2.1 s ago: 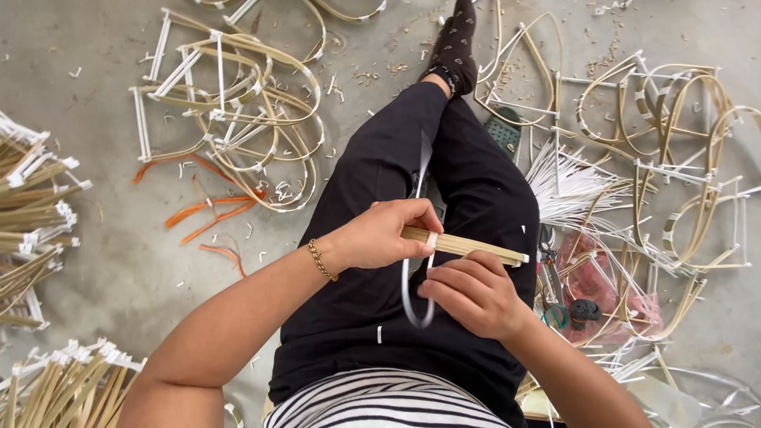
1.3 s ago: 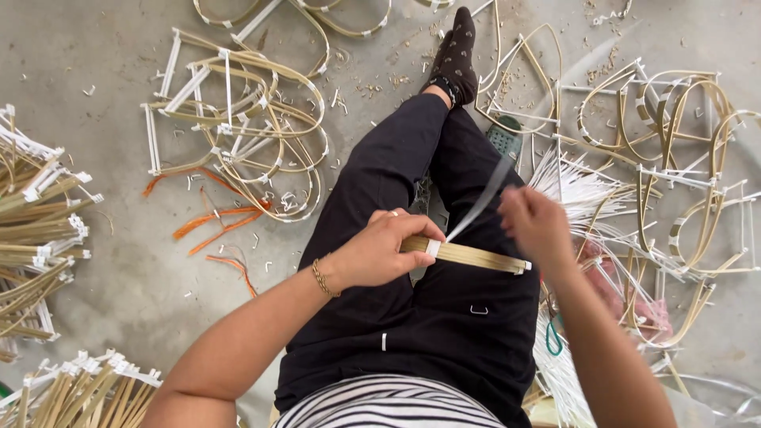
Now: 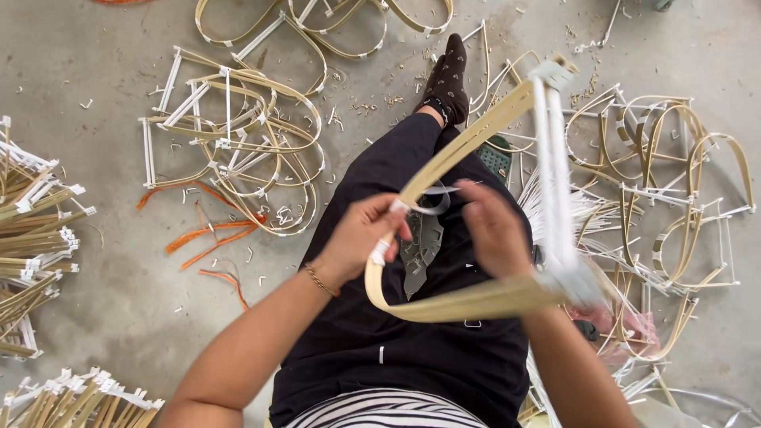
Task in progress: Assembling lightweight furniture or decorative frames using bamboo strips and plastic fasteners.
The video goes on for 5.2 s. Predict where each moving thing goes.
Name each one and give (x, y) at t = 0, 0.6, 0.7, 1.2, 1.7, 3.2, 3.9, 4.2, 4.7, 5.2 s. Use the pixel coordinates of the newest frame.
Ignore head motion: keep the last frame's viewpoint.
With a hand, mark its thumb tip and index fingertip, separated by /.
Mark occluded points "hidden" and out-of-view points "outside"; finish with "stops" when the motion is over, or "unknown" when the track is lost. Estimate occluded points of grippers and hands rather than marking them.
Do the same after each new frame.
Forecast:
U-shaped bamboo frame with white crossbars: (458, 238) (440, 220) (444, 226) (456, 237) (449, 234) (351, 157) (402, 206) (415, 160) (419, 186) (415, 225)
long white plastic strip: (438, 200) (499, 221) (479, 256) (479, 195) (499, 220) (441, 291) (453, 270) (498, 279) (484, 326) (509, 312)
green-handled scissors: (547, 331) (547, 331) (547, 331) (547, 331) (547, 331) (547, 331) (547, 331) (547, 331) (526, 321) (575, 320)
left hand: (403, 210)/(415, 208) (380, 221)/(400, 236) (385, 222)/(405, 241) (393, 227)/(414, 253) (394, 229)/(412, 256) (368, 165)/(385, 169) (458, 230)/(461, 243) (459, 205)/(464, 213) (481, 237)/(483, 236) (489, 242)/(491, 250)
right hand: (468, 204)/(463, 188) (698, 249)/(676, 238) (540, 237)/(540, 224) (423, 220)/(427, 210) (415, 231)/(413, 220) (536, 425)/outside (461, 293)/(472, 314) (515, 293)/(517, 289) (526, 336)/(540, 317) (559, 319)/(596, 312)

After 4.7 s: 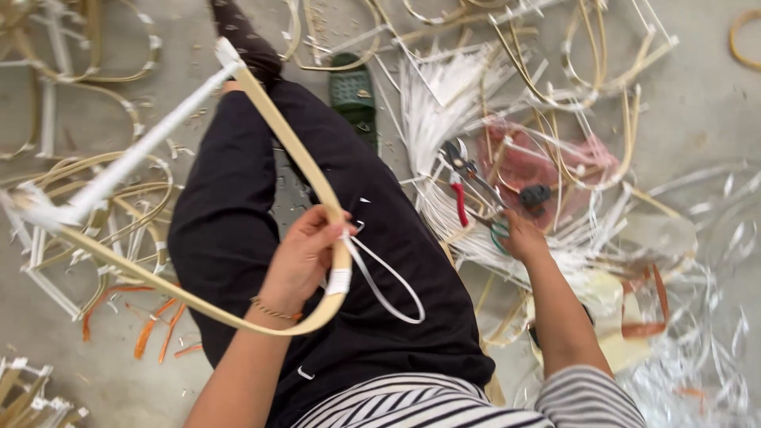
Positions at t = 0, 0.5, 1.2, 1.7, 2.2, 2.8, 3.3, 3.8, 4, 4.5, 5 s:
U-shaped bamboo frame with white crossbars: (232, 220) (261, 255) (310, 221) (252, 145) (241, 186) (268, 193) (275, 250) (338, 303) (346, 263) (316, 283) (308, 288)
long white plastic strip: (398, 297) (408, 275) (412, 287) (366, 266) (391, 273) (347, 230) (588, 267) (472, 160) (462, 185) (371, 267) (346, 376)
green-handled scissors: (491, 226) (517, 210) (383, 287) (486, 214) (441, 295) stops
left hand: (338, 220)/(344, 214) (340, 225)/(354, 228) (347, 234)/(355, 229) (254, 220)/(248, 199) (266, 236)/(249, 225) (299, 250)/(302, 233) (217, 250)/(251, 232) (278, 286)/(297, 248) (287, 251)/(296, 244) (270, 280)/(284, 281) (299, 312)/(297, 278)
right hand: (500, 239)/(504, 213) (509, 213)/(537, 188) (394, 271)/(391, 240) (491, 230)/(493, 207) (426, 275)/(421, 263) (416, 227)/(417, 216) (662, 200)/(662, 190) (459, 150)/(463, 137) (444, 167)/(434, 155) (367, 263)/(365, 249) (312, 314)/(315, 330)

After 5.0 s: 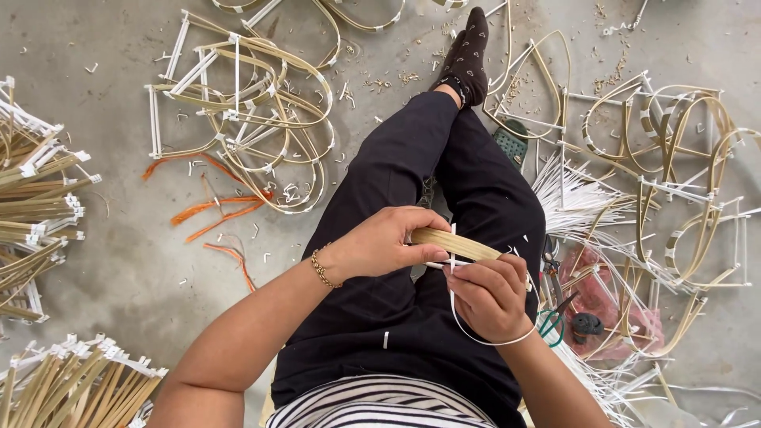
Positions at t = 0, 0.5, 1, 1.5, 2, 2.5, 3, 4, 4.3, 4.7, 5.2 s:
U-shaped bamboo frame with white crossbars: (458, 247) (457, 247) (477, 263) (465, 249) (469, 258) (467, 252) (467, 253) (471, 254) (490, 269) (518, 252) (447, 195)
long white plastic strip: (470, 331) (483, 325) (448, 174) (373, 203) (511, 272) (430, 191) (504, 251) (503, 212) (473, 174) (464, 201) (493, 215)
left hand: (444, 260)/(445, 235) (449, 254)/(460, 230) (451, 270)/(456, 244) (456, 251)/(460, 239) (450, 267)/(459, 247) (445, 255)/(456, 234) (449, 264)/(455, 245) (450, 267)/(459, 245) (436, 248)/(465, 242) (445, 194)/(456, 191) (425, 224)/(443, 228)
right hand: (443, 269)/(451, 281) (442, 270)/(459, 267) (447, 235)/(444, 236) (442, 277)/(437, 279) (486, 233)/(485, 244) (486, 241)/(489, 237) (488, 256)/(496, 252) (480, 229)/(481, 233) (452, 224)/(458, 232) (517, 208)/(514, 182) (495, 233)/(487, 225)

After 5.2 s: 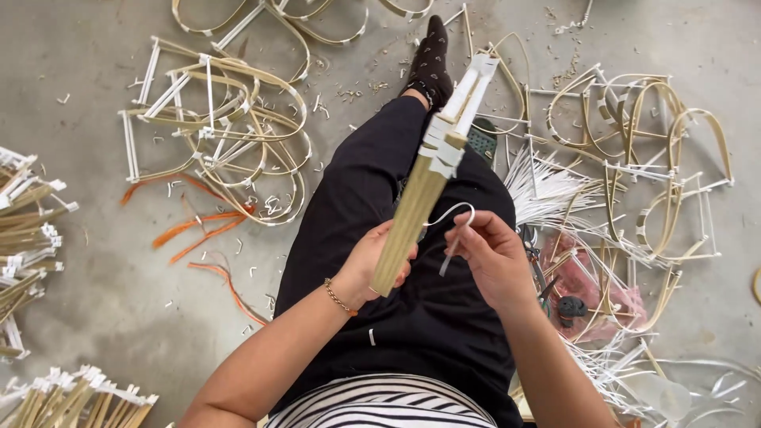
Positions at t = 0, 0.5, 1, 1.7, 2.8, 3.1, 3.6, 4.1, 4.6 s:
U-shaped bamboo frame with white crossbars: (422, 196) (470, 224) (505, 224) (484, 218) (428, 208) (420, 210) (397, 205) (410, 208) (424, 219)
long white plastic strip: (466, 212) (444, 204) (446, 209) (447, 215) (466, 207) (469, 205) (446, 213) (460, 209) (453, 207)
left hand: (402, 225)/(421, 228) (401, 215)/(425, 234) (413, 220)/(432, 230) (411, 223)/(429, 231) (412, 227)/(426, 230) (408, 225)/(420, 232) (410, 221)/(425, 243) (412, 230)/(425, 244) (415, 234)/(427, 242)
right hand: (469, 229)/(461, 222) (436, 209)/(444, 206) (433, 219)/(437, 216) (434, 221)/(440, 218) (451, 216)/(445, 214) (455, 230)/(459, 225) (430, 230)/(435, 226) (441, 227)/(448, 224) (432, 229)/(439, 230)

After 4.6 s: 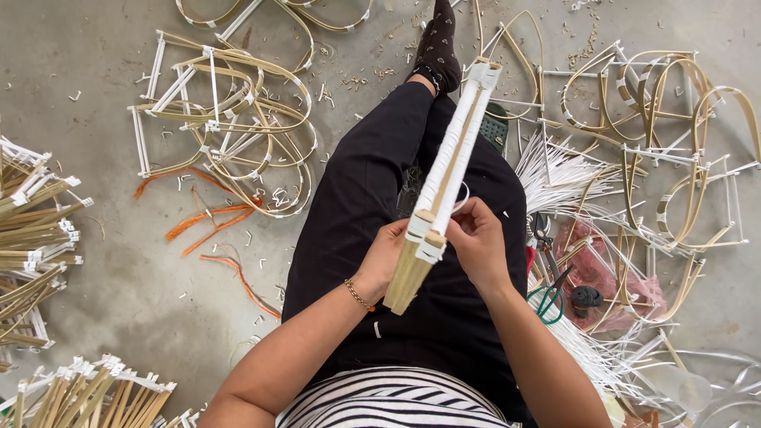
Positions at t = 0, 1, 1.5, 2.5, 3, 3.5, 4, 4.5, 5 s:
U-shaped bamboo frame with white crossbars: (433, 208) (453, 255) (441, 207) (465, 211) (403, 179) (384, 167) (366, 152) (381, 197) (412, 196)
long white plastic strip: (464, 195) (459, 229) (463, 228) (425, 225) (426, 252) (432, 252) (438, 294) (491, 307) (469, 334)
green-handled scissors: (549, 296) (549, 296) (549, 296) (549, 296) (549, 296) (549, 296) (536, 290) (509, 288) (504, 282)
left hand: (424, 224)/(437, 231) (428, 234)/(441, 252) (421, 215)/(432, 228) (412, 208)/(424, 226) (419, 211)/(431, 219) (423, 200)/(427, 212) (438, 208)/(447, 205) (457, 216)/(462, 225) (461, 231)/(462, 239)
right hand: (442, 218)/(449, 219) (437, 232)/(429, 236) (444, 243)/(457, 241) (416, 287)/(426, 277) (423, 294)/(424, 287) (432, 297)/(438, 294) (524, 303)/(558, 285) (488, 296)/(509, 263) (481, 292)/(502, 257)

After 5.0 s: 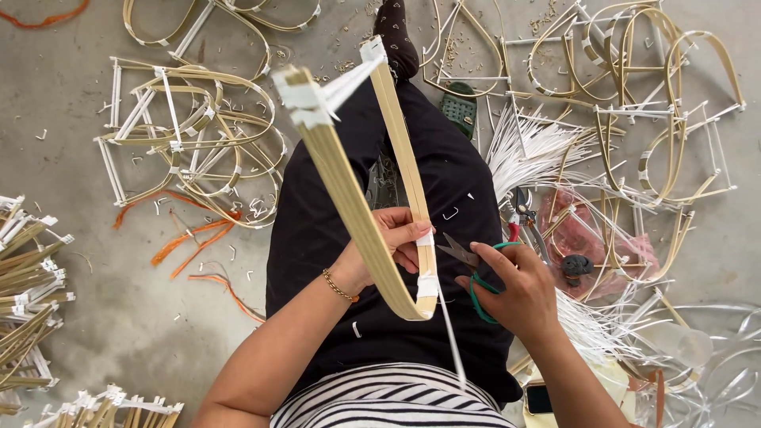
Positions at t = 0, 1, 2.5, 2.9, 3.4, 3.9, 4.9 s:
U-shaped bamboo frame with white crossbars: (375, 196) (469, 204) (425, 180) (448, 211) (448, 151) (491, 250) (475, 219)
green-handled scissors: (480, 269) hidden (528, 241) stops
small dark round tool: (575, 267) hidden hidden (558, 285) (471, 259) (437, 253) (420, 233)
left hand: (428, 224)/(432, 231) (403, 221)/(403, 197) (394, 215)/(388, 186) (414, 237)/(415, 201) (380, 193)/(360, 167) (401, 257)/(415, 239) (409, 258)/(420, 235)
right hand: (460, 281)/(474, 243) (535, 232)/(538, 192) (571, 255)/(575, 247) (555, 284)/(566, 276) (474, 251)/(458, 218) (427, 238)/(418, 231) (408, 235)/(436, 192)

